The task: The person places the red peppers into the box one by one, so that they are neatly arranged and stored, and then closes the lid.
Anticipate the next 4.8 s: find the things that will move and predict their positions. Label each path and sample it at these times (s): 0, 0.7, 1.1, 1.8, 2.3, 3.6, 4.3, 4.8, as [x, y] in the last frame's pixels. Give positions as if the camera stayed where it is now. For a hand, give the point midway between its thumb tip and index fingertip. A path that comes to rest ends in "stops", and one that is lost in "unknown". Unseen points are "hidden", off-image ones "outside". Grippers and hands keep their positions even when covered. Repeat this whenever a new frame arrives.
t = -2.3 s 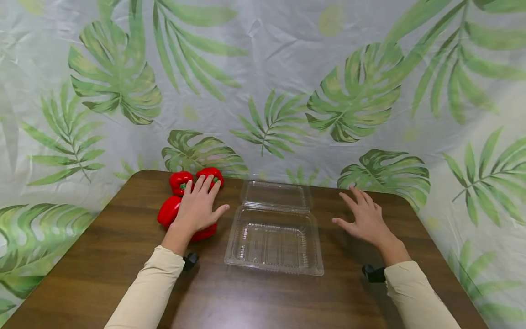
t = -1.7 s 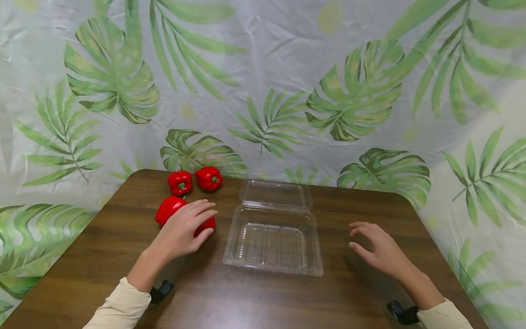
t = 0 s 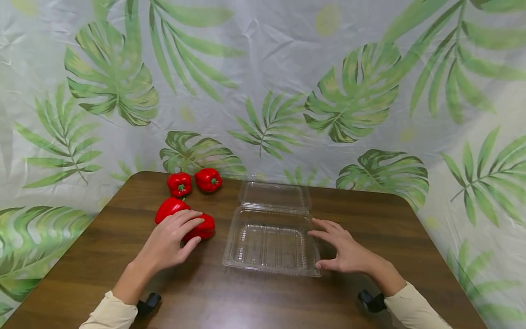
left hand: [207, 229] [190, 219] [177, 205] [182, 205] [179, 207] [178, 207] [178, 207] [176, 201]

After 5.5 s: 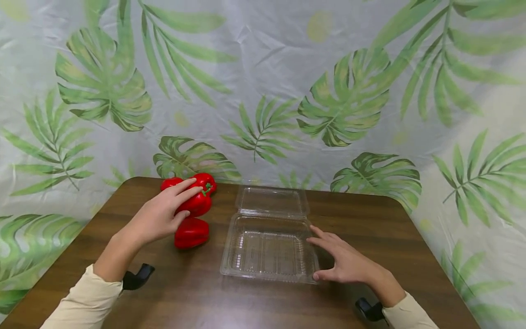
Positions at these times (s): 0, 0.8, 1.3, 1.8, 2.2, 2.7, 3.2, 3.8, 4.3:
red bell pepper: [192, 203] [225, 226] [250, 237] [262, 246] [271, 247] [277, 245] [286, 238] [291, 237] [291, 237]
left hand: [199, 201] [233, 227] [256, 238] [269, 245] [279, 245] [285, 243] [292, 236] [297, 236] [297, 235]

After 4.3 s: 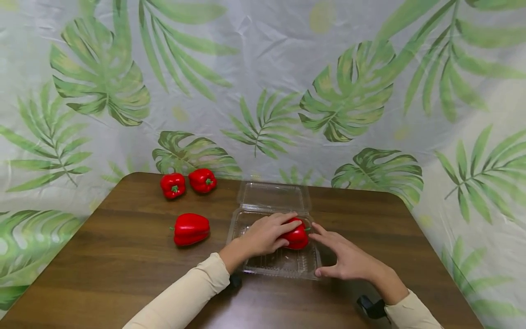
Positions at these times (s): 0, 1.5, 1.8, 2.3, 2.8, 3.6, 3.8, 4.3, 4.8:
left hand: [298, 231] [192, 208] [195, 213] [196, 221] [196, 222] [199, 225] [197, 228] [199, 229] [200, 234]

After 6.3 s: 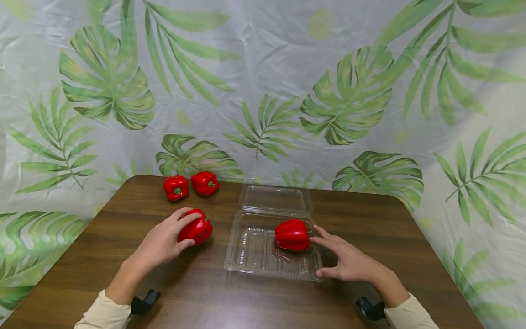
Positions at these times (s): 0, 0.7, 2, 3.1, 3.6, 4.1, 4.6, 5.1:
red bell pepper: [195, 228] [200, 219] [250, 233] [269, 249] [274, 253] [282, 255] [287, 257] [289, 258]
left hand: [202, 228] [208, 220] [258, 236] [278, 248] [282, 251] [288, 252] [294, 254] [294, 253]

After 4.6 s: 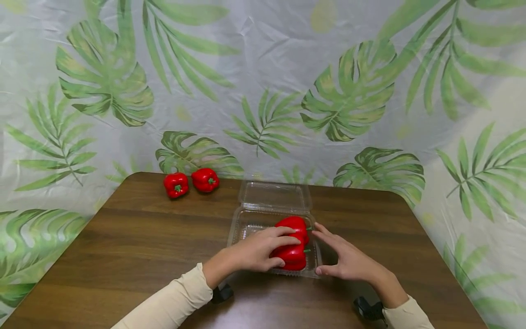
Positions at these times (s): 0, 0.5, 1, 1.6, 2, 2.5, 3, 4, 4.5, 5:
left hand: [295, 251] [295, 250] [294, 254] [294, 251] [295, 250] [291, 245] [271, 225] [191, 181] [180, 176] [180, 182]

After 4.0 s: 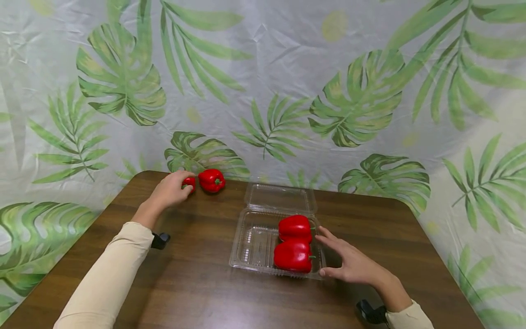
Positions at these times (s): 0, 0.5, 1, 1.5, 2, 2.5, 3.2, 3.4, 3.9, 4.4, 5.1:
red bell pepper: [186, 184] [184, 184] [184, 185] [178, 188] [175, 194] [174, 195] [168, 196] [170, 195] [185, 190] [212, 197] [246, 213]
left hand: [199, 180] [187, 176] [188, 182] [188, 184] [186, 189] [183, 190] [176, 192] [177, 190] [192, 187] [220, 196] [254, 215]

